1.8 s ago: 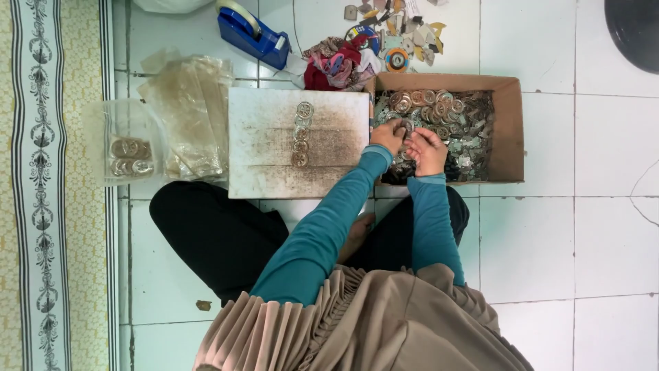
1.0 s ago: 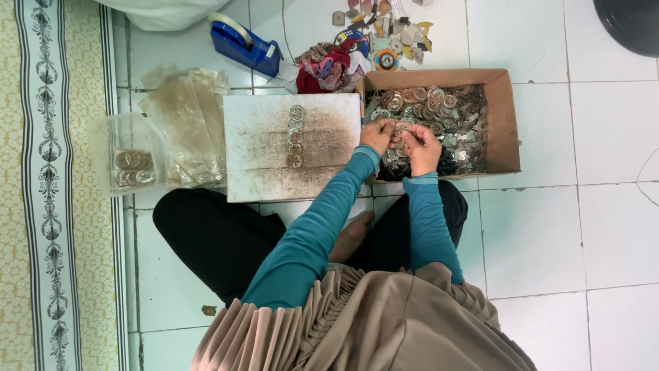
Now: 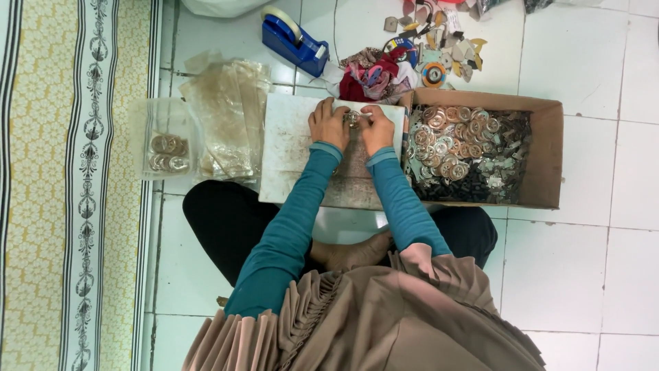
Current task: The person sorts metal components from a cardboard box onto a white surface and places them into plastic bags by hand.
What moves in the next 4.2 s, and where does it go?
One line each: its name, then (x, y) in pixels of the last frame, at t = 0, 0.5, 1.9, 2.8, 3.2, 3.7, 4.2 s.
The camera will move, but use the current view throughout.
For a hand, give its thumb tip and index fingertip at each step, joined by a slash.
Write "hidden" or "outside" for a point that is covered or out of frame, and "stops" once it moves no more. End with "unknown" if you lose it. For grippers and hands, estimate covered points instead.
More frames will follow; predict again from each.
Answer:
round metal buckle: (353, 118) (347, 130) stops
round metal buckle: hidden hidden hidden hidden hidden (431, 161) (411, 159)
left hand: (347, 120)/(346, 110) (430, 160)/(437, 146) (343, 145)/(344, 139) (421, 160)/(423, 159) (419, 152)/(416, 153) (422, 151)/(425, 148) (406, 161)/(410, 146)
right hand: (361, 115)/(363, 109) (444, 145)/(446, 139) (354, 144)/(356, 137) (437, 155)/(439, 150) (410, 164)/(414, 158) (428, 158)/(429, 154) (424, 159)/(425, 154)

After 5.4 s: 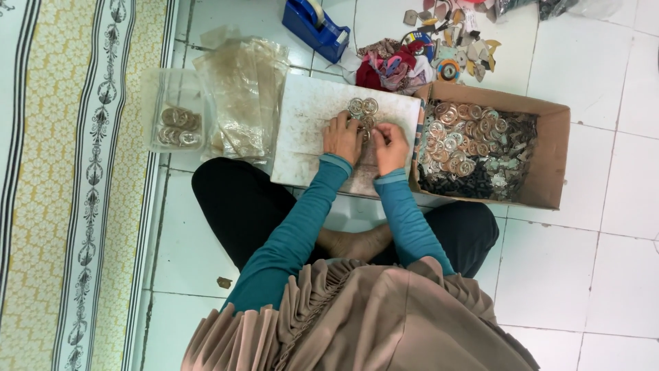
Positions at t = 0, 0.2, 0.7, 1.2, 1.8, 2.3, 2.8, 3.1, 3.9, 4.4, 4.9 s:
round metal buckle: hidden hidden hidden hidden (411, 138) (354, 143) (354, 150) stops
round metal buckle: hidden hidden hidden hidden hidden hidden hidden hidden (442, 152) (379, 163) (355, 163)
left hand: (362, 131)/(358, 128) (408, 135)/(406, 131) (438, 157)/(445, 151) (430, 161)/(442, 147) (400, 150)/(409, 132) (342, 148)/(347, 137) (392, 144)/(399, 138) (434, 173)/(444, 164) (437, 151)/(445, 143) (356, 167)/(370, 159) (338, 177)/(348, 170)
right hand: (373, 128)/(378, 124) (428, 129)/(434, 126) (424, 154)/(422, 149) (422, 157)/(423, 150) (413, 142)/(422, 140) (354, 142)/(360, 135) (404, 135)/(408, 128) (452, 161)/(459, 155) (441, 152)/(444, 150) (386, 161)/(388, 157) (360, 160)/(365, 154)

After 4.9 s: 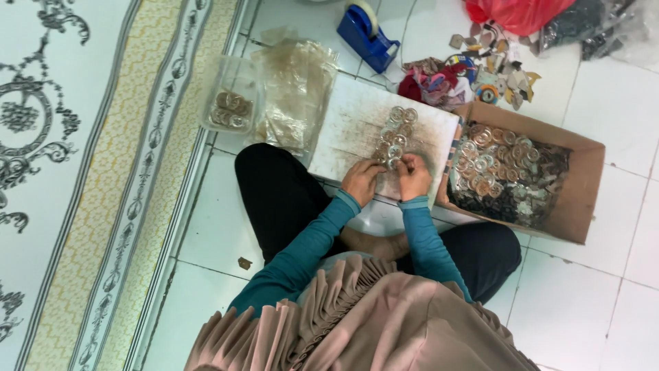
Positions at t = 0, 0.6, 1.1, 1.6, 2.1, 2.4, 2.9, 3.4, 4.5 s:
clear plastic bag: hidden (287, 91) (288, 85) (285, 108) (349, 177) (350, 147) (347, 154) (342, 177) (358, 177)
left hand: (375, 174)/(387, 168) (276, 139)/(281, 137) (274, 131)/(277, 123) (272, 142)/(273, 130) (327, 176)/(328, 163) (328, 158)/(329, 159) (329, 159)/(329, 163) (353, 200)/(355, 184) (341, 180)/(349, 166)
right hand: (398, 162)/(403, 157) (292, 148)/(288, 136) (298, 141)/(298, 141) (319, 135)/(317, 139) (368, 167)/(365, 164) (397, 116)/(406, 97) (358, 189)/(356, 189) (350, 188)/(354, 194) (372, 180)/(376, 171)

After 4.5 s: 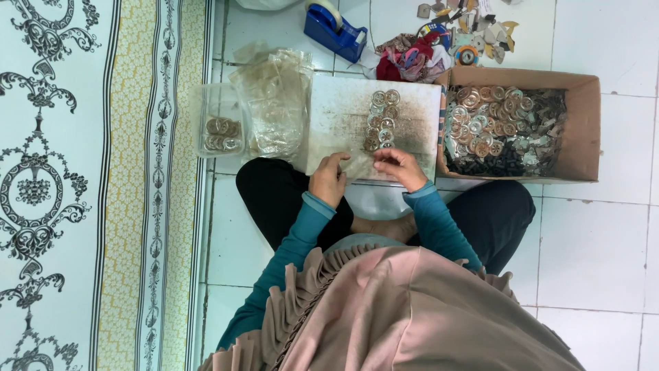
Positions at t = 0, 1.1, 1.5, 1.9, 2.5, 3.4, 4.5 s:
clear plastic bag: (356, 165) (350, 143) (361, 139) (349, 141) (357, 129) (345, 145) (347, 138)
left hand: (341, 172)/(345, 156) (346, 130)/(352, 126) (346, 120)/(354, 115) (336, 126)/(343, 108) (345, 133)/(355, 120) (340, 127)/(353, 110) (333, 133)/(344, 115)
right hand: (371, 164)/(373, 155) (362, 143)/(358, 146) (395, 113)/(395, 106) (383, 140)/(391, 130) (368, 157)/(371, 143) (354, 124)/(350, 117) (371, 136)/(379, 120)

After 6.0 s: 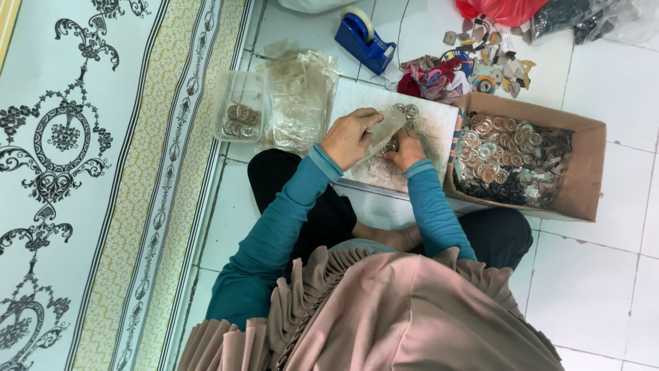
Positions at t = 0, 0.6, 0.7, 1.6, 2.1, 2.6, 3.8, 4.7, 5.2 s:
clear plastic bag: (383, 132) (384, 134) (385, 134) (385, 130) (379, 138) (376, 137) (401, 130) (377, 130) (402, 137)
left hand: (370, 131)/(382, 115) (372, 132)/(384, 116) (372, 133)/(384, 117) (370, 131)/(388, 115) (364, 134)/(379, 118) (362, 133)/(378, 119) (381, 130)/(402, 106) (363, 128)/(374, 112) (387, 136)/(401, 114)
right hand: (384, 154)/(394, 138) (382, 154)/(394, 138) (383, 154)/(396, 139) (426, 102)/(426, 94) (406, 129)/(416, 124) (410, 121)/(417, 111) (415, 102)/(414, 90) (392, 129)/(397, 116) (400, 122)/(402, 115)

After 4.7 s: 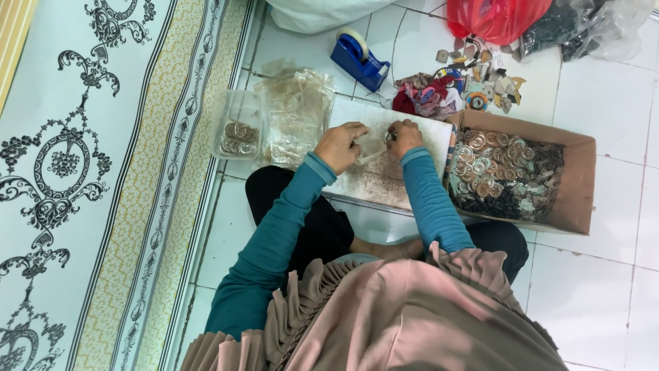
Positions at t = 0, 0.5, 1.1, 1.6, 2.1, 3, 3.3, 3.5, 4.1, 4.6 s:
clear plastic bag: (371, 146) (395, 154) (390, 157) (408, 161) (416, 157) (416, 170) (395, 177) (421, 176) (407, 180) (430, 170)
round metal buckle: (391, 135) hidden hidden (407, 180) (443, 167) hidden hidden hidden hidden hidden
left hand: (358, 144)/(368, 128) (380, 154)/(394, 132) (377, 158)/(388, 133) (393, 163)/(404, 137) (403, 152)/(414, 130) (361, 132)/(365, 117) (330, 193)/(340, 177) (336, 205)/(342, 193) (370, 191)/(376, 184) (364, 188)/(369, 181)
right hand: (386, 143)/(392, 130) (394, 136)/(396, 130) (390, 135)/(397, 130) (405, 172)/(406, 165) (449, 170)/(460, 161) (429, 159)/(435, 157) (412, 164)/(415, 163) (434, 156)/(435, 152) (423, 177)/(425, 172) (486, 138)/(488, 138)

